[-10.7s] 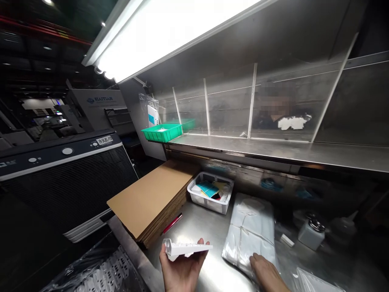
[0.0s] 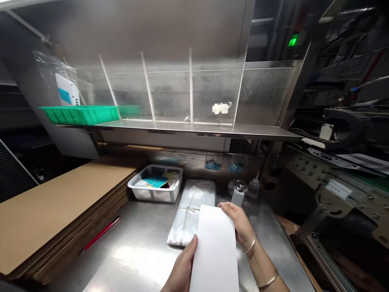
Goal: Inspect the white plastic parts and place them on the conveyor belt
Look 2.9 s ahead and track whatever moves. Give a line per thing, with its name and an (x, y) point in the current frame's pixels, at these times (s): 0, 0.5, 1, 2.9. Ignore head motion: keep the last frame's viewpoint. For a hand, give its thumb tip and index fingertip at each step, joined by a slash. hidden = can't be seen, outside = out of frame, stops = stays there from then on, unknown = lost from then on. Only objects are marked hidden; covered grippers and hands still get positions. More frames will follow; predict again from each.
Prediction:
white plastic panel: (215, 250) (213, 240) (199, 238) (215, 227)
left hand: (198, 233)/(213, 232) (199, 225)/(209, 224) (185, 223)/(199, 222) (200, 227)/(202, 221)
right hand: (222, 204)/(219, 208) (225, 219)/(227, 228) (275, 237)/(276, 240) (229, 232)/(225, 231)

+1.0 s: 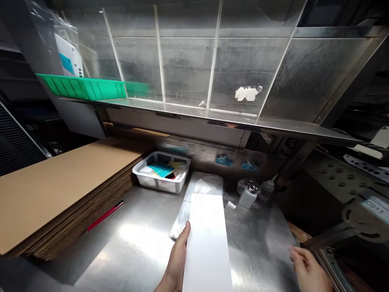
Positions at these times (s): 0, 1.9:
white plastic panel: (207, 243) (226, 232)
left hand: (192, 224)/(207, 224) (210, 231)/(210, 222)
right hand: (291, 251)/(290, 253) (242, 242)/(236, 237)

